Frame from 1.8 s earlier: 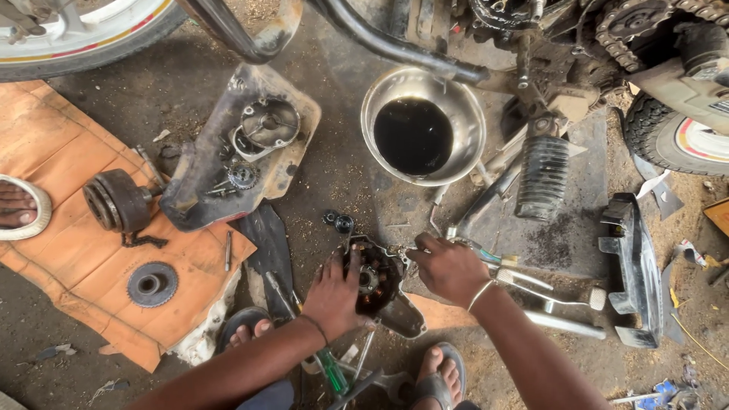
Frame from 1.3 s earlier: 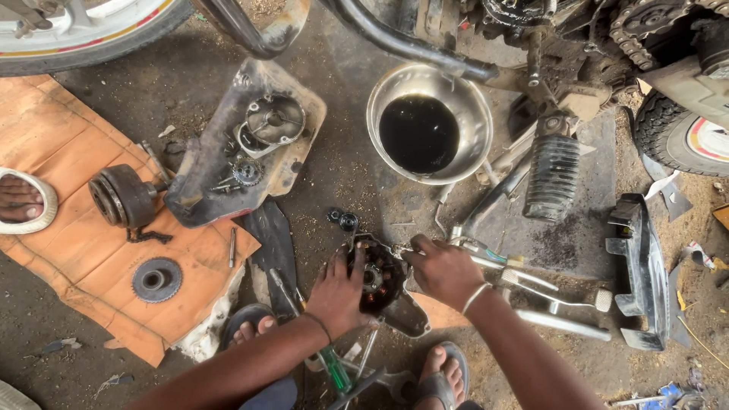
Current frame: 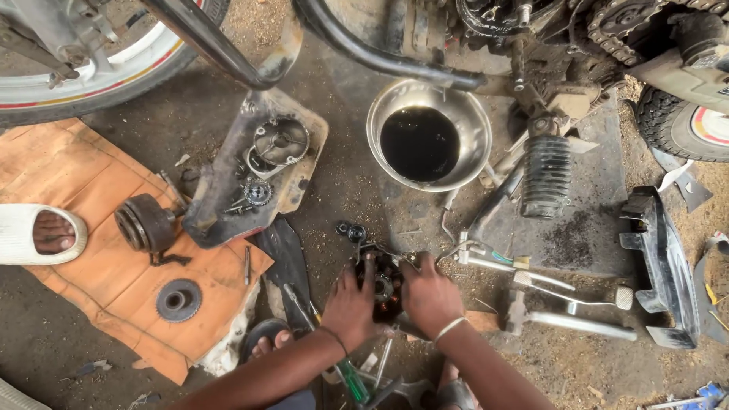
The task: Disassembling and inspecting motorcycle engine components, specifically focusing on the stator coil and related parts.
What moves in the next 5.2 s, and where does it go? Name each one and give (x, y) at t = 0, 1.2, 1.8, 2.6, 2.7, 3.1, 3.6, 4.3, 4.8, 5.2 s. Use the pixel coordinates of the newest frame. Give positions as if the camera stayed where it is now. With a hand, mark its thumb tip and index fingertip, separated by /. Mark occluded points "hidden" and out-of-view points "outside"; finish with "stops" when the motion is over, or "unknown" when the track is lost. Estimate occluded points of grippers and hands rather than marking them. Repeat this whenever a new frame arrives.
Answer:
engine cover with stator coil: (384, 287) (386, 291) (413, 297) (420, 301) (418, 300) (407, 301) (378, 288) stops
orange-handled utility knife: hidden (440, 301) (470, 326) (426, 315) (428, 315) (434, 359) (428, 334) (419, 299) (428, 287) (392, 257)
left hand: (391, 335)/(365, 258) (398, 339)/(366, 262) (399, 346)/(369, 267) (393, 344)/(364, 266) (394, 343)/(364, 267) (386, 345)/(353, 266) outside (205, 347)/(213, 318) (392, 320)/(337, 270) (391, 335)/(332, 270)
right hand: (409, 286)/(404, 267) (433, 271)/(431, 267) (473, 331)/(480, 325) (444, 347)/(445, 341) (443, 346)/(444, 340) (441, 373)/(434, 362) (439, 335)/(440, 322) (448, 316)/(418, 288) (448, 301)/(424, 274) (399, 272)/(393, 255)

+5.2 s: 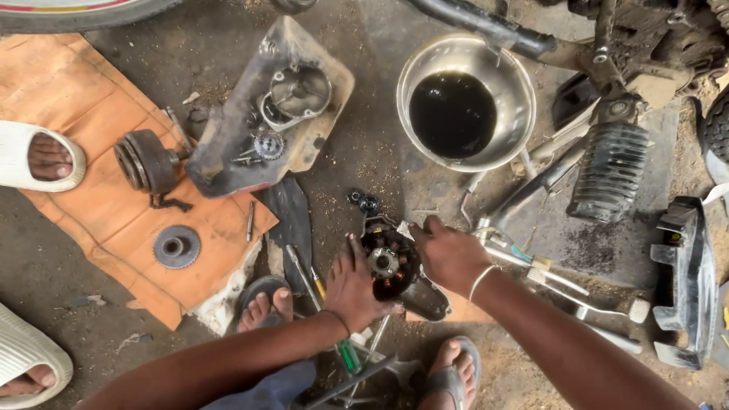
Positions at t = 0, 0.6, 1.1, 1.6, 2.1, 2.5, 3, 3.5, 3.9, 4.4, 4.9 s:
engine cover with stator coil: (393, 266) (391, 266) (391, 268) (390, 270) (394, 272) (394, 270) (393, 274) (396, 276) (404, 274) (413, 275) (414, 275)
orange-handled utility knife: (415, 233) (407, 235) (402, 233) (396, 229) (400, 222) (409, 226) (412, 237) (400, 223) (416, 225) (453, 223) (443, 221)
left hand: (400, 312)/(348, 236) (405, 313)/(355, 234) (403, 313)/(353, 233) (400, 313)/(355, 236) (397, 316)/(357, 236) (397, 317)/(361, 241) (398, 315)/(360, 236) (400, 317)/(362, 238) (401, 319)/(369, 234) stops
right hand: (421, 250)/(416, 231) (419, 252)/(411, 234) (409, 249)/(404, 228) (413, 253)/(402, 231) (396, 218)/(393, 218) (423, 236)/(408, 219) (420, 252)/(414, 230) (408, 238)/(402, 219) (436, 243)/(419, 220) (442, 242)/(413, 215) (427, 243)/(405, 215)

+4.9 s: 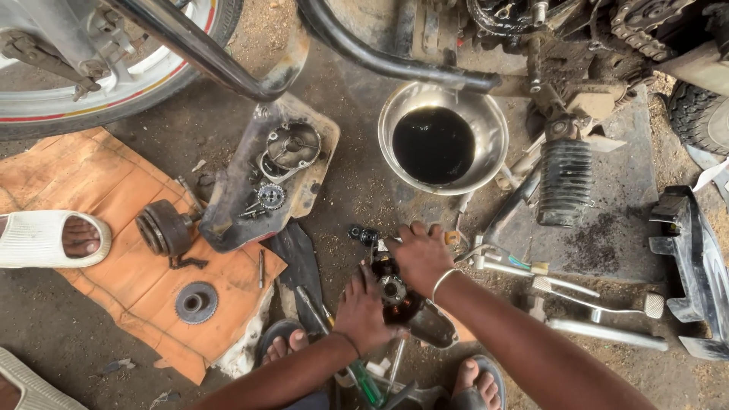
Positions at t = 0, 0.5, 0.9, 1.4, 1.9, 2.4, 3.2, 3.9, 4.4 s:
orange-handled utility knife: (426, 240) (434, 239) (392, 235) (417, 234) (477, 219) (421, 236) (418, 241) (425, 242) (416, 238)
right hand: (414, 264)/(390, 240) (429, 259)/(400, 240) (418, 250)/(390, 232) (402, 254)/(389, 238) (451, 241)/(452, 238) (395, 254)/(391, 238) (384, 252)/(392, 242) (389, 251)/(392, 240) (381, 250)/(384, 240)

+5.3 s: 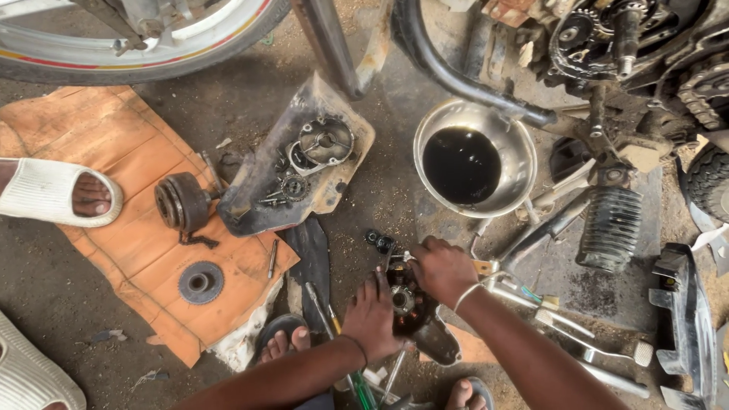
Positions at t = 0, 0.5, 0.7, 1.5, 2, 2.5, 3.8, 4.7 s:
orange-handled utility knife: (451, 263) (444, 267) (446, 268) (446, 270) (441, 270) (444, 271) (470, 341) (455, 352)
left hand: (412, 355)/(378, 275) (412, 354)/(378, 274) (410, 354)/(380, 273) (411, 356)/(380, 273) (413, 357)/(382, 274) (412, 358)/(381, 273) (374, 303)/(370, 297) (400, 369)/(374, 291)
right hand: (412, 265)/(416, 255) (405, 267)/(409, 258) (404, 268)/(411, 262) (407, 269)/(416, 262) (406, 268)/(414, 263) (410, 269)/(417, 264) (476, 362)/(480, 332) (461, 376)/(455, 352)

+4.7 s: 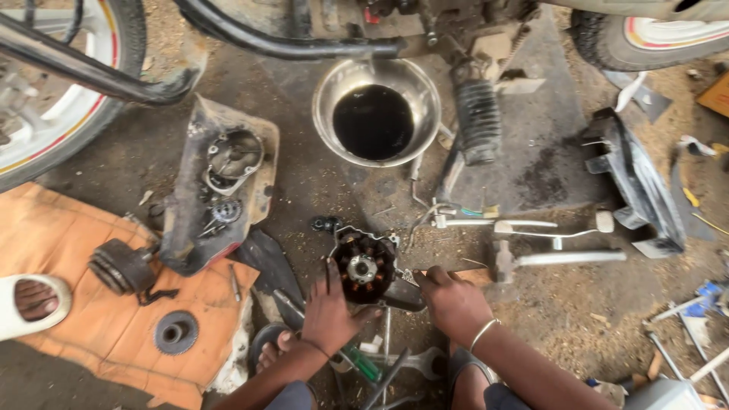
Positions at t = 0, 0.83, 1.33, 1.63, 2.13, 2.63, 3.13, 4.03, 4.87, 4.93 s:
engine cover with stator coil: (370, 271) (370, 280) (374, 273) (372, 274) (387, 269) (389, 272) stops
orange-handled utility knife: (417, 279) (396, 261) (404, 251) (435, 273) (411, 260) (432, 260) (454, 263) (438, 256) (445, 243) (436, 242)
left hand: (379, 317)/(329, 263) (383, 318)/(327, 258) (390, 313)/(331, 259) (388, 312)/(327, 271) (403, 312)/(379, 224) (405, 316)/(380, 227) (411, 309)/(371, 229) (412, 304)/(398, 237) (415, 302)/(392, 245) (415, 300)/(389, 248)
right hand: (428, 296)/(418, 279) (412, 272)/(390, 247) (420, 263)/(403, 245) (449, 295)/(434, 273) (431, 276)/(425, 271) (453, 268)/(434, 257) (478, 274)/(458, 264) (443, 263)/(435, 246) (461, 258)/(443, 250) (450, 255)/(439, 249)

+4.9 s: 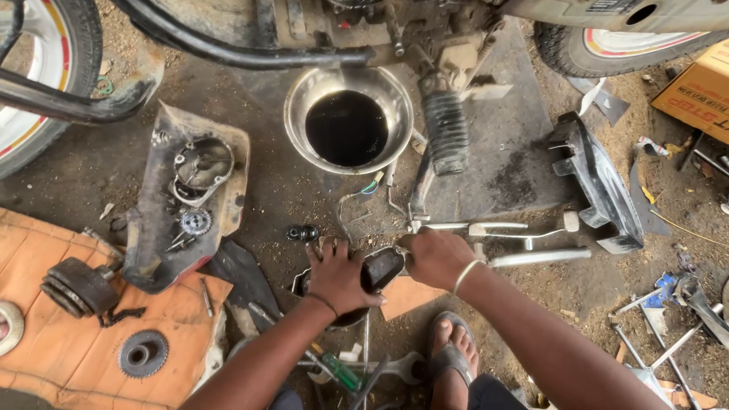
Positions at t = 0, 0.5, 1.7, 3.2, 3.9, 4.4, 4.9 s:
engine cover with stator coil: (364, 279) (361, 280) (354, 280) (326, 297) (329, 292) (331, 292) (333, 297)
orange-handled utility knife: (404, 249) hidden (390, 266) (374, 285) (366, 281) (365, 282) (377, 289)
left hand: (385, 308)/(358, 256) (381, 304)/(354, 255) (381, 286)/(336, 260) (308, 273)/(267, 245) (301, 275)/(262, 245) (304, 276)/(278, 244) (341, 278)/(349, 268)
right hand: (417, 262)/(408, 256) (431, 266)/(431, 264) (392, 285)/(385, 256) (392, 301)/(374, 282) (377, 291)/(369, 278) (376, 293)/(374, 278) (381, 297)/(384, 275)

